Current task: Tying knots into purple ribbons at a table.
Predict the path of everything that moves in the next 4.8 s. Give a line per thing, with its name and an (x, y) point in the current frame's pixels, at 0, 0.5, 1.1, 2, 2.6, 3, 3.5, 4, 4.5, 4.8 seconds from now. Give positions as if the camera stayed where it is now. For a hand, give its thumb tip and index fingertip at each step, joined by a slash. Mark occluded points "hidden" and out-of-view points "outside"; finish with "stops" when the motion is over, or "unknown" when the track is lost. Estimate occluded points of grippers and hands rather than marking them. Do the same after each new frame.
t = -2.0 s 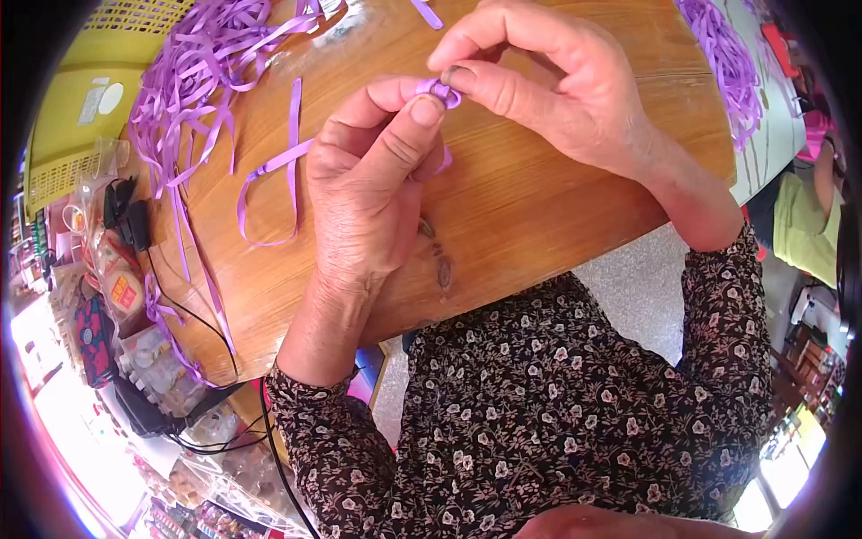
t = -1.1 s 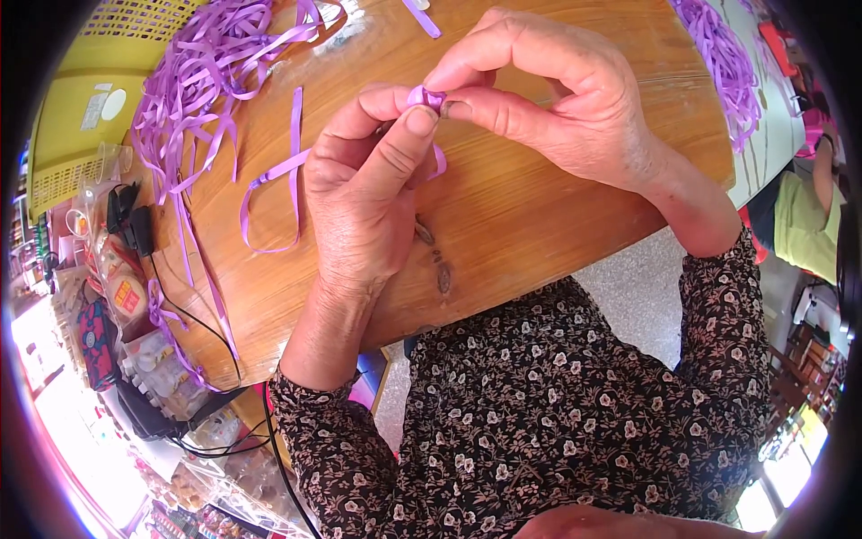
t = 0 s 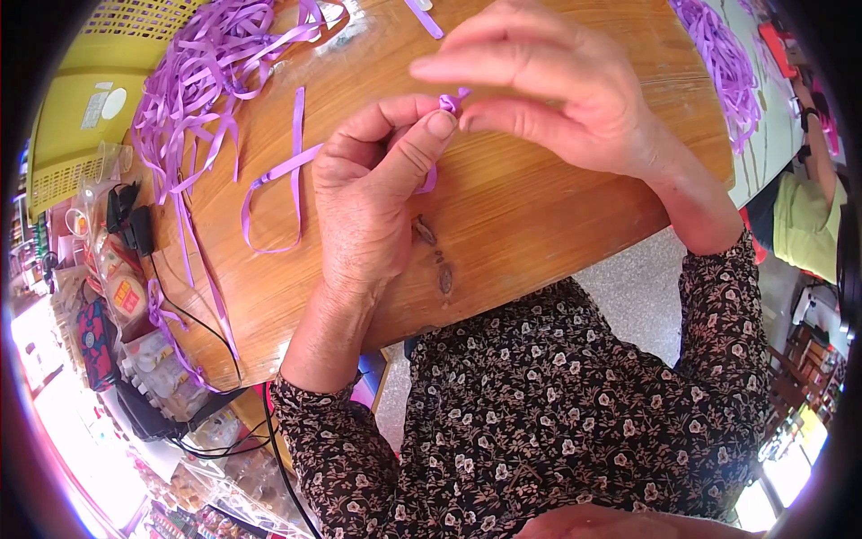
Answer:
purple ribbon with clasp beads: (447, 104) (437, 101) (446, 102) (282, 179) (338, 113) (438, 92) (448, 77) (422, 128) (383, 95) (381, 98)
left hand: (442, 122)/(439, 104) (420, 113)/(420, 114) (419, 110)/(421, 109) (458, 133)/(470, 112) (169, 211)/(146, 198) (420, 114)/(391, 47) (398, 123)/(384, 88) (391, 118)/(394, 98) (316, 120)/(307, 121) (283, 115)/(265, 85)
right hand: (485, 88)/(451, 49) (492, 74)/(480, 74) (486, 73)/(464, 59) (417, 193)/(371, 155) (529, 103)/(510, 86) (442, 112)/(381, 73) (476, 81)/(428, 32) (463, 141)/(421, 106) (489, 46)/(459, 34) (485, 38)/(464, 27)

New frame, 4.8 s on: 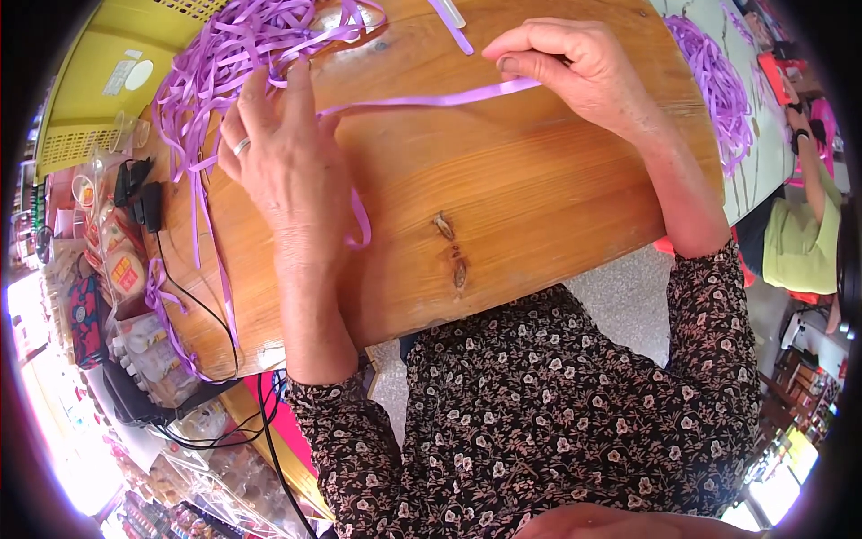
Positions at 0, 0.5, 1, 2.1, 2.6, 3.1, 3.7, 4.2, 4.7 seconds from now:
purple ribbon with clasp beads: (418, 101) (353, 113) (333, 118) (330, 124) (339, 124) (345, 131) (348, 135) stops
left hand: (321, 106)/(311, 74) (493, 108)/(490, 104) (460, 93)/(458, 94) (451, 97)/(441, 81) (456, 101)/(461, 87) (470, 103)/(466, 96) (459, 98)/(470, 95) (462, 106)/(467, 103) (467, 113)/(469, 112)
right hand: (514, 59)/(497, 48) (516, 78)/(494, 57) (512, 95)/(492, 84) (513, 120)/(477, 107) (496, 87)/(466, 61) (482, 112)/(456, 79) (505, 129)/(476, 103) (504, 100)/(488, 94) (503, 117)/(496, 108)

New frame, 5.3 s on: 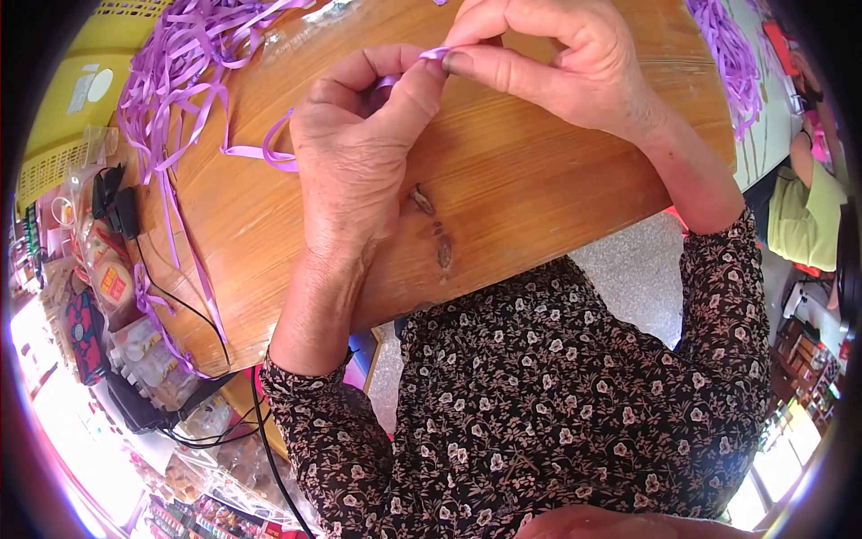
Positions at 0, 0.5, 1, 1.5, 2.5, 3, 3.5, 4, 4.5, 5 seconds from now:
purple ribbon with clasp beads: (283, 121) (433, 54) (431, 45) (441, 47) (457, 47) (465, 65) (468, 64) (466, 59) (453, 62) (441, 50)
left hand: (438, 64)/(432, 55) (421, 71)/(423, 53) (409, 54)/(431, 48) (425, 54)/(436, 58) (447, 65)/(448, 54) (449, 76)/(458, 68) (461, 84)/(466, 74) (442, 75)/(454, 69) (431, 75)/(440, 72) (410, 62)/(414, 60)
right hand: (476, 68)/(469, 54) (465, 41)/(447, 53) (463, 41)/(459, 17) (473, 48)/(475, 39) (500, 14)/(479, 1) (476, 66)/(430, 24) (490, 65)/(475, 50) (495, 44)/(490, 44) (485, 54)/(454, 27) (498, 26)/(482, 20)

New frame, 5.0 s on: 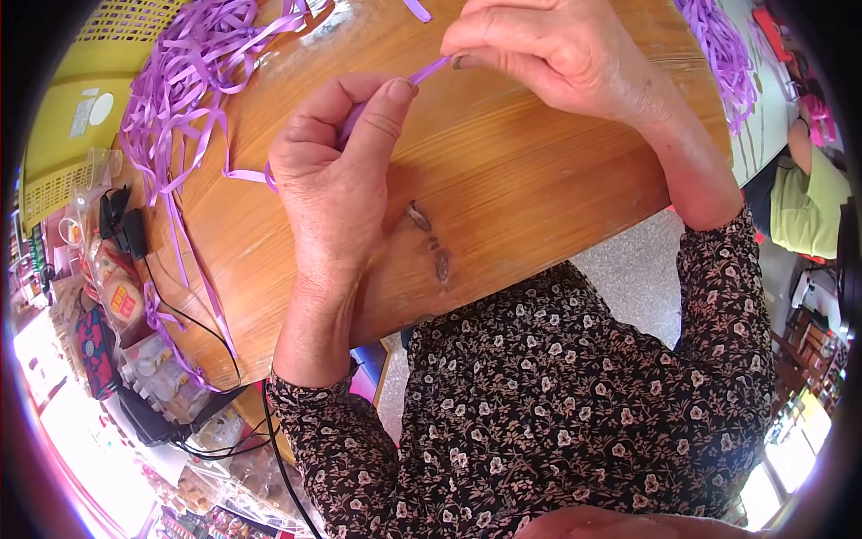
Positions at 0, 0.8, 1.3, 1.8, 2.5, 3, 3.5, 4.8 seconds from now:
purple ribbon with clasp beads: (424, 73) (433, 77) (399, 54) (374, 49) (386, 87) (319, 66) (329, 75) (415, 216)
left hand: (396, 86)/(400, 84) (407, 95)/(409, 95) (395, 82)/(389, 83) (357, 86)/(369, 71) (378, 106)/(379, 97) (155, 290)/(156, 285) (157, 323)/(157, 312) (305, 162)/(318, 123)
right hand: (478, 45)/(462, 41) (483, 48)/(468, 44) outside outside (461, 79)/(442, 58) outside outside (422, 95)/(378, 75)

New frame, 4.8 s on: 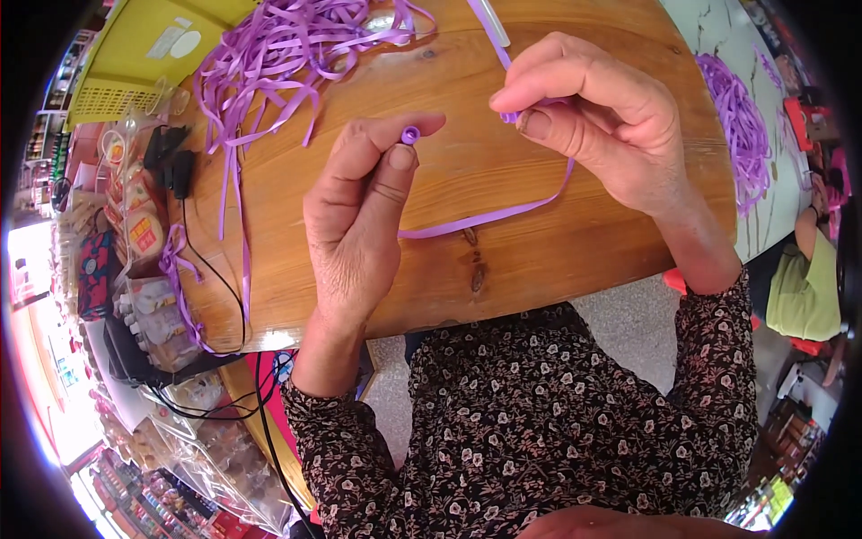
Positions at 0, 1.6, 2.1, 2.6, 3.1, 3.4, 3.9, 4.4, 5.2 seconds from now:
purple ribbon with clasp beads: (492, 216) (515, 218) stops
left hand: (411, 150)/(430, 124) (476, 164)/(484, 150) (479, 163)/(480, 149) (473, 166)/(477, 153) (477, 169)/(477, 155) (477, 170)/(478, 155) (477, 173)/(479, 155) (474, 176)/(480, 159) (475, 181)/(479, 162)
right hand: (522, 129)/(503, 105) (512, 153)/(503, 132) (509, 152)/(499, 133) (505, 162)/(488, 146) (534, 165)/(512, 134) (533, 159)/(513, 136) (517, 165)/(497, 140) (513, 166)/(504, 145) (528, 177)/(519, 157)

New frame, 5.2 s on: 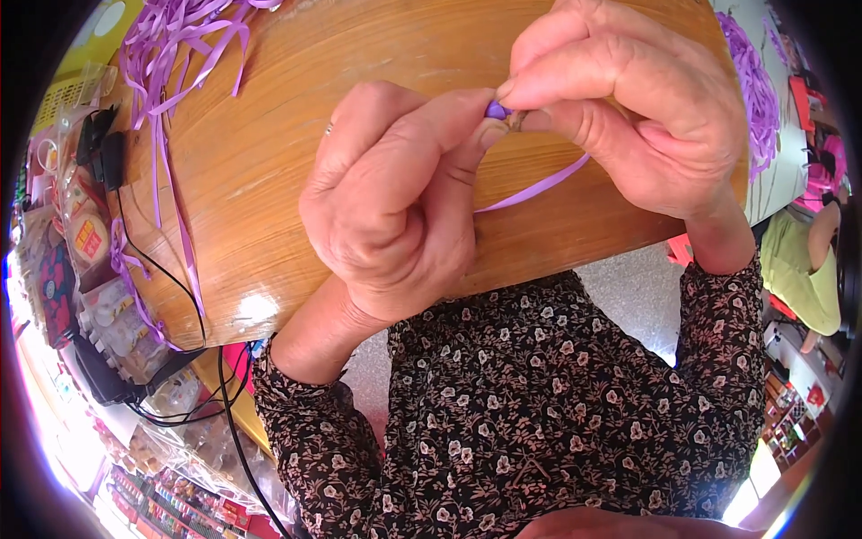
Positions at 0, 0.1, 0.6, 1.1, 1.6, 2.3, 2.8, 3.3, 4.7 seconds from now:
purple ribbon with clasp beads: (536, 189) (536, 184) (544, 190) (541, 183) (539, 186) (542, 191) (544, 201) (545, 197) (550, 206)
left hand: (469, 121)/(478, 95) (467, 116)/(477, 94) (466, 88)/(467, 70) (450, 88)/(460, 58) (453, 102)/(465, 83) (457, 130)/(472, 98) (442, 87)/(450, 77) (460, 95)/(467, 71) (483, 117)/(493, 101)
right hand: (558, 120)/(547, 89) (553, 117)/(542, 86) (539, 78)/(523, 33) (544, 79)/(518, 38) (547, 88)/(525, 55) (499, 111)/(509, 133) (526, 87)/(516, 45) (555, 89)/(529, 42) (525, 90)/(518, 139)

